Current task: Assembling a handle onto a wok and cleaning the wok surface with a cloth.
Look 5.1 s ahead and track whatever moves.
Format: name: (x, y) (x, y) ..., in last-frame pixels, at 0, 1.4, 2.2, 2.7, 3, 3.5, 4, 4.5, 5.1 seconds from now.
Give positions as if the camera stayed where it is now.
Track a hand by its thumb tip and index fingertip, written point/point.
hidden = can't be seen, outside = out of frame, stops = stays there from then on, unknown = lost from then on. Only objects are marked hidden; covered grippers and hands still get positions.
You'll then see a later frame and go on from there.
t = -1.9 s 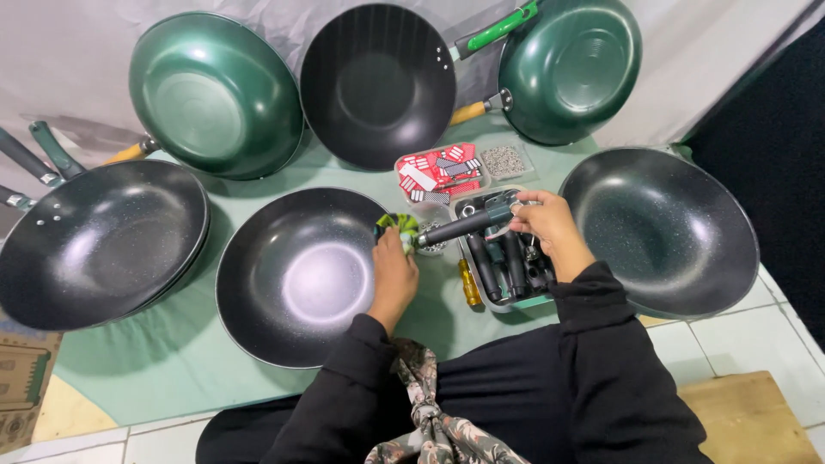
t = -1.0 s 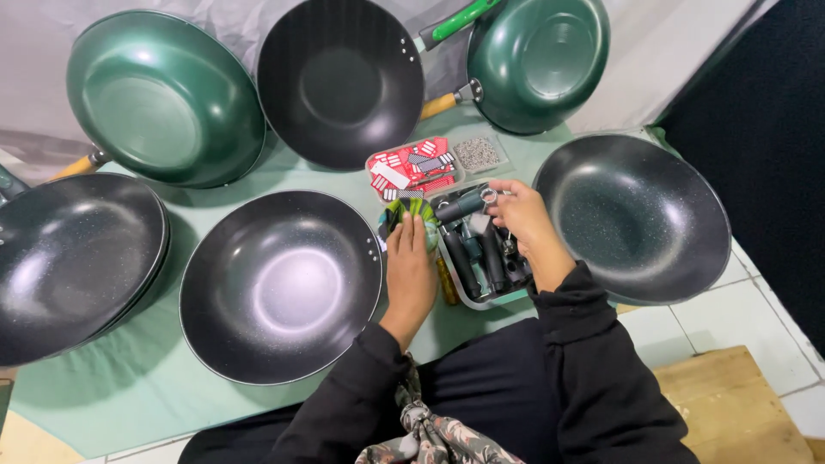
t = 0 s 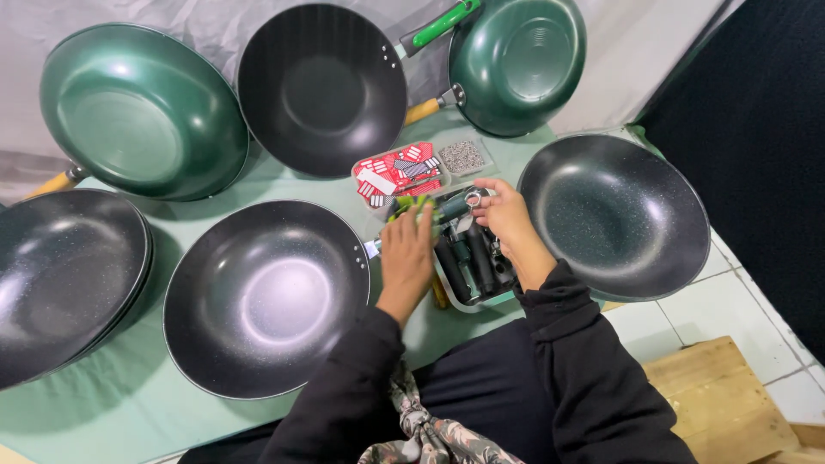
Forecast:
green and yellow patterned cloth: (412, 211) (446, 203) (380, 235) (439, 203) (438, 206) (379, 234) (416, 212) (430, 208) (377, 235)
left hand: (434, 233)/(429, 203) (459, 223)/(461, 189) (392, 246)/(392, 221) (462, 212)/(457, 187) (454, 225)/(456, 196) (385, 255)/(387, 225) (437, 220)/(431, 198) (446, 227)/(447, 197) (383, 254)/(384, 223)

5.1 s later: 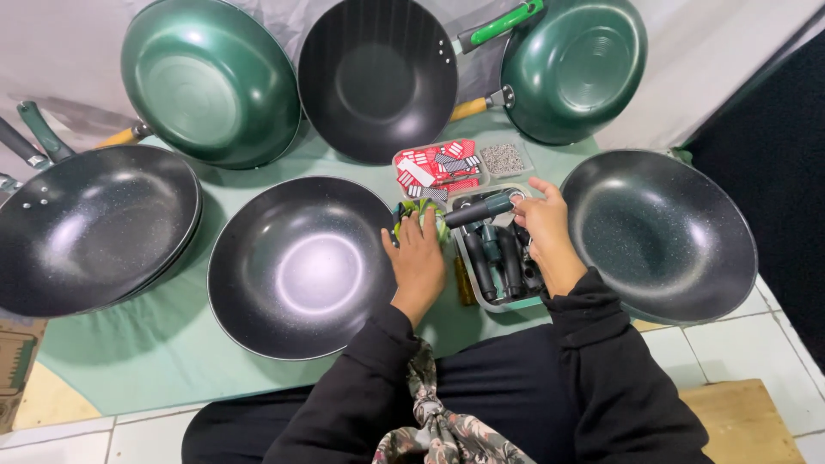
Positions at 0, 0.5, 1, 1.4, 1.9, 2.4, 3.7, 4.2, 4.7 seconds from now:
green and yellow patterned cloth: (420, 218) (470, 200) (451, 207) (413, 224) (411, 234) (402, 251) (367, 322) (348, 326) (298, 257)
left hand: (424, 237)/(429, 207) (490, 208)/(485, 187) (468, 220)/(473, 195) (420, 241)/(429, 214) (415, 263)/(424, 231) (418, 292)/(404, 246) (360, 348)/(361, 309) (339, 342)/(348, 310) (298, 276)/(296, 235)
right hand: (517, 200)/(534, 180) (518, 203)/(531, 182) (515, 200)/(531, 181) (512, 201)/(535, 181) (512, 202)/(535, 181) (509, 202)/(533, 181) (510, 205)/(525, 182) (511, 193)/(515, 182) (509, 183)/(538, 150)

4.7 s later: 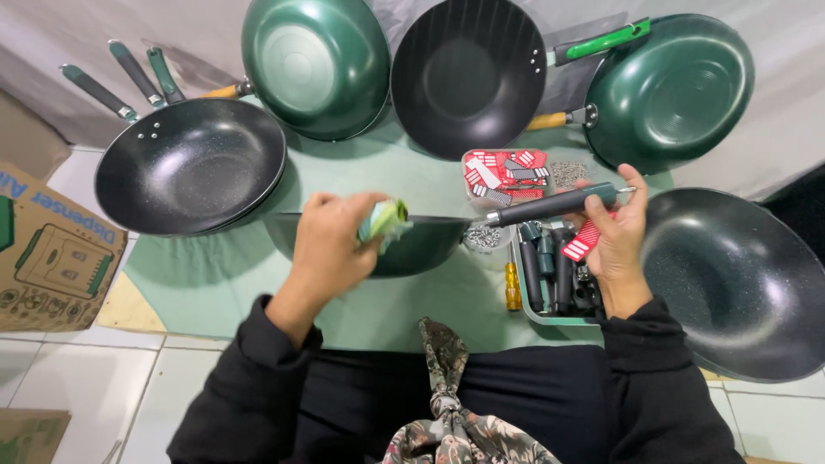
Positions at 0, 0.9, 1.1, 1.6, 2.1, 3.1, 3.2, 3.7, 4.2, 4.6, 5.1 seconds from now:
green wok with speckled black interior and dark handle: (387, 245) (401, 217) (401, 240) (392, 242) (394, 241) stops
green and yellow patterned cloth: (384, 220) (424, 110) (416, 123) (354, 181) (396, 191) (363, 243) (380, 245) (420, 198) (378, 176) (337, 212) (376, 248)
left hand: (378, 239)/(389, 199) (429, 120)/(417, 108) (418, 133)/(407, 121) (360, 194)/(346, 155) (429, 211)/(413, 176) (399, 271)/(377, 227) (421, 282)/(401, 233) (454, 223)/(447, 190) (398, 181)/(385, 161) (355, 216)/(337, 193) (413, 280)/(399, 238)
right hand: (592, 196)/(629, 170) (594, 194)/(619, 195) (585, 197)/(611, 201) (583, 201)/(607, 202) (583, 208)/(604, 209) (580, 202)/(605, 207) (580, 203)/(605, 207) (582, 204)/(607, 207) (581, 205)/(605, 209) (582, 201)/(608, 206) (584, 199)/(610, 202)

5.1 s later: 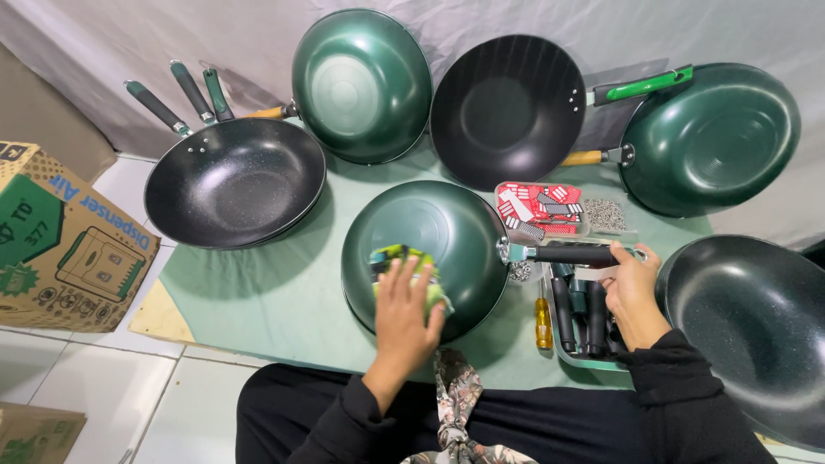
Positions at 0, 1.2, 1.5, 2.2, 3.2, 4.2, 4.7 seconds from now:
green and yellow patterned cloth: (407, 273) (383, 217) (372, 238) (447, 262) (376, 222) (408, 302) (461, 218)
left hand: (442, 308)/(431, 265) (406, 225)/(390, 200) (394, 248)/(373, 220) (477, 298)/(477, 256) (390, 227)/(374, 207) (447, 335)/(423, 296) (486, 251)/(486, 214)

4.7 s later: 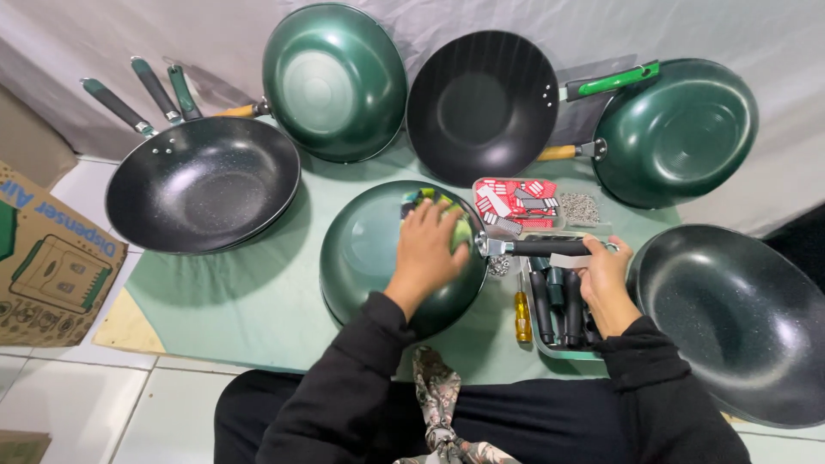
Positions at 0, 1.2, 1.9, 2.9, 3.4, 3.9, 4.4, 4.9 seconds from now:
green and yellow patterned cloth: (438, 214) (334, 286) (430, 240) (357, 220) (342, 271) (430, 250) (445, 186) (417, 178)
left hand: (464, 246)/(462, 210) (348, 292)/(319, 275) (468, 269)/(458, 235) (370, 219)/(354, 205) (366, 278)/(339, 253) (460, 284)/(462, 249) (468, 204)/(464, 193) (420, 176)/(414, 173)

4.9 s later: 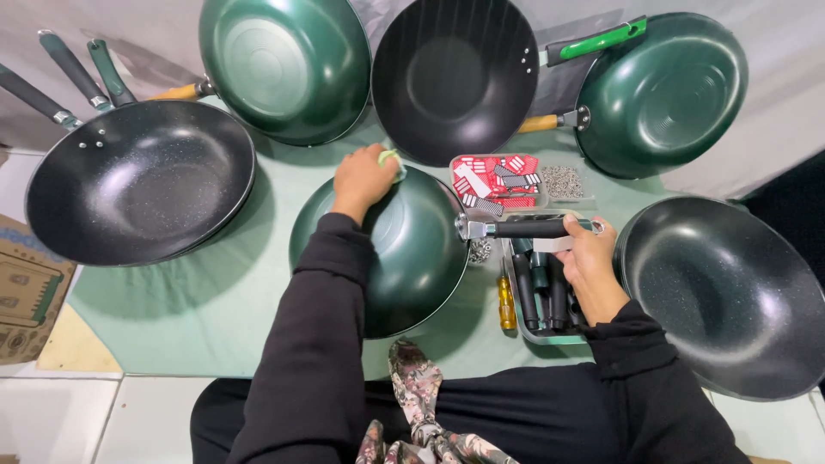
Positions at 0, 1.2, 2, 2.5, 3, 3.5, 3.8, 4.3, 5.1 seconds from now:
green and yellow patterned cloth: (388, 162) (335, 307) (445, 201) (452, 176) (399, 159) (314, 197) (293, 245) (325, 312) (433, 236)
left hand: (391, 161)/(385, 157) (359, 318)/(321, 296) (478, 230)/(465, 209) (459, 178)/(446, 172) (402, 152)/(389, 156) (312, 193)/(310, 187) (294, 243)/(285, 228) (336, 329)/(306, 302) (464, 274)/(458, 232)

